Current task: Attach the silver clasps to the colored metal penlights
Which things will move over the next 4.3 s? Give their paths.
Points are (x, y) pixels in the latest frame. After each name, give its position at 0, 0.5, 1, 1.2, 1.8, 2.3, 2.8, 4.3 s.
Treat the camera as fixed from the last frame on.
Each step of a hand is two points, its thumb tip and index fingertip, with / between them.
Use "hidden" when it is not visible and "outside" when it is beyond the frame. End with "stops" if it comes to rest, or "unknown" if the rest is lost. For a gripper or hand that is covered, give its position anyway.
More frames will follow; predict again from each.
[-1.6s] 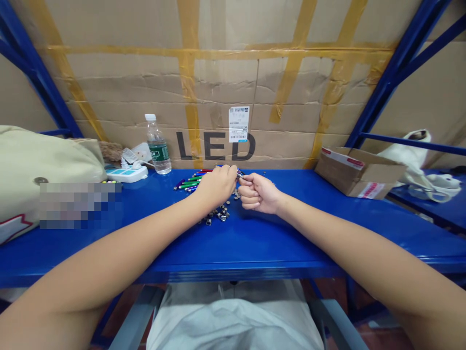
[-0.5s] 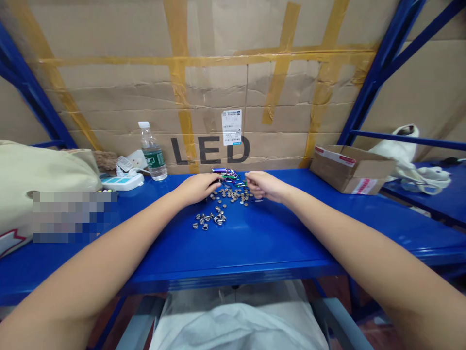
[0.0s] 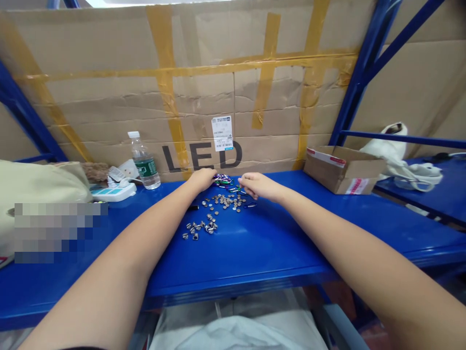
penlight body with silver-white end: hidden hidden (200, 183) (207, 189) (218, 197) (219, 196) (216, 196) (214, 199)
small silver metal piece: hidden hidden (236, 211) (234, 210) (225, 192) (225, 192) hidden hidden
small silver metal piece: hidden hidden hidden hidden hidden hidden (235, 208) (230, 194)
left hand: (215, 179)/(216, 177) (192, 191)/(191, 192) (196, 186)/(196, 186) (207, 190)/(208, 188) (218, 201)/(221, 199) (218, 201)/(222, 199) (212, 198)/(216, 196) (208, 194)/(212, 197)
right hand: (238, 181)/(245, 187) (242, 207)/(240, 205) (241, 214)/(238, 214) (236, 214)/(234, 210) (227, 195)/(227, 192) (228, 195)/(228, 191) (238, 207)/(235, 204) (231, 196)/(230, 194)

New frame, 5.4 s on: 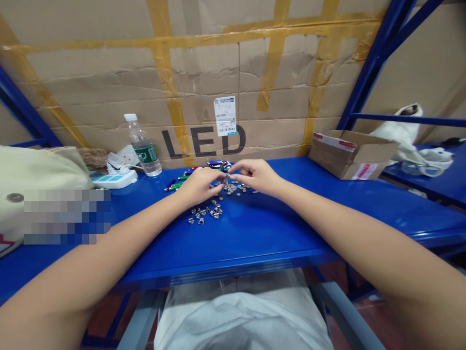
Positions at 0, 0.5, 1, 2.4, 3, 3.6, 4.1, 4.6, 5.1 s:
penlight body with silver-white end: (224, 179) (222, 177) (218, 182) (220, 177) (223, 177) (224, 176) (222, 174) (221, 174) (213, 172)
small silver metal piece: hidden hidden hidden (232, 186) (230, 178) (229, 178) (226, 175) (223, 175) hidden
left hand: (224, 184)/(227, 179) (219, 179)/(223, 176) (212, 175)/(216, 178) (215, 177)/(218, 182) (219, 181)/(221, 178) (221, 180)/(222, 178) (219, 178)/(220, 176) (217, 177)/(220, 174) (209, 175)/(213, 172)
right hand: (231, 176)/(229, 173) (233, 176)/(228, 170) (235, 182)/(230, 182) (236, 185)/(232, 187) (232, 181)/(232, 182) (231, 181)/(232, 182) (231, 178)/(228, 177) (230, 179)/(225, 176) (223, 190)/(217, 187)

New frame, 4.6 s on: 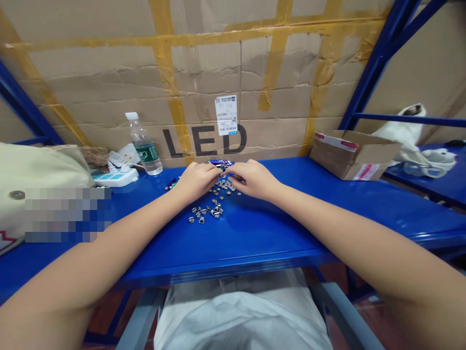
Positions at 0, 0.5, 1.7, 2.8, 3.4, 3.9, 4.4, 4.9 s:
penlight body with silver-white end: (222, 173) (214, 171) (217, 178) (223, 183) (223, 180) (224, 181) stops
small silver metal piece: hidden hidden (230, 193) (225, 181) hidden hidden hidden hidden
left hand: (218, 176)/(221, 174) (210, 174)/(214, 171) (215, 179)/(217, 177) (222, 188)/(225, 186) (221, 187)/(224, 183) (221, 188)/(225, 184) stops
right hand: (231, 178)/(226, 176) (223, 190)/(218, 186) (230, 193)/(231, 194) (229, 183)/(225, 180) (241, 194)/(238, 194) (239, 194)/(240, 194) (238, 188)/(237, 190) (243, 187)/(242, 189)

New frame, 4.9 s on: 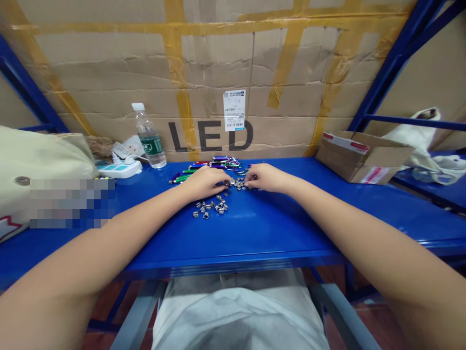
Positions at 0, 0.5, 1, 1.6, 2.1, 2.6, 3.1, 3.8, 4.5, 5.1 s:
small silver metal piece: hidden hidden (245, 186) (237, 177) (237, 174) hidden hidden hidden hidden hidden
small silver metal piece: hidden hidden hidden hidden hidden (238, 190) (235, 176) (232, 177) hidden hidden
right hand: (248, 184)/(246, 187) (246, 188)/(244, 190) (247, 187)/(246, 190) (234, 179)/(236, 182) (237, 173)/(239, 175) (239, 190)/(240, 192) (233, 177)/(238, 177) (234, 177)/(237, 178) (240, 177)/(238, 171) (236, 173)/(233, 169)

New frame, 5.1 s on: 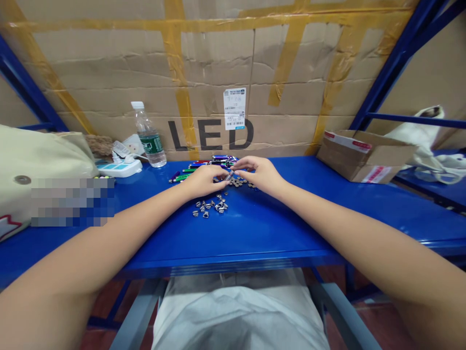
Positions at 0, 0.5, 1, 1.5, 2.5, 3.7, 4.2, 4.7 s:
penlight body with silver-white end: (228, 176) (208, 154) (206, 151) (207, 163) (224, 173) (226, 173) (228, 171) (230, 169)
blue penlight barrel: hidden (192, 183) (192, 183) (213, 165) (229, 169) (232, 170) (234, 169) (236, 168)
left hand: (230, 182)/(230, 182) (207, 160)/(210, 157) (205, 159)/(207, 156) (209, 165)/(212, 163) (224, 180)/(226, 180) (225, 181)/(224, 183) (228, 176)/(226, 181) (228, 172)/(231, 177)
right hand: (237, 172)/(233, 168) (222, 185)/(218, 182) (201, 187)/(200, 186) (220, 171)/(215, 173) (230, 169)/(226, 169) (231, 170)/(234, 170) (233, 171)/(239, 172) (235, 169)/(243, 177)

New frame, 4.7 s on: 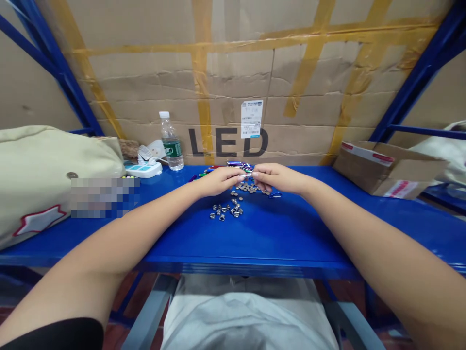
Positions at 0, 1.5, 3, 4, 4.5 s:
penlight body with silver-white end: (245, 175) (244, 169) (230, 171) (234, 176) (236, 179)
left hand: (244, 178)/(245, 182) (243, 176)/(243, 173) (231, 174)/(231, 171) (234, 178)/(234, 179) (234, 181)/(235, 182)
right hand: (251, 175)/(258, 183) (249, 168)/(253, 182) (284, 194)/(282, 191) (269, 172)/(262, 172) (289, 171)/(281, 170)

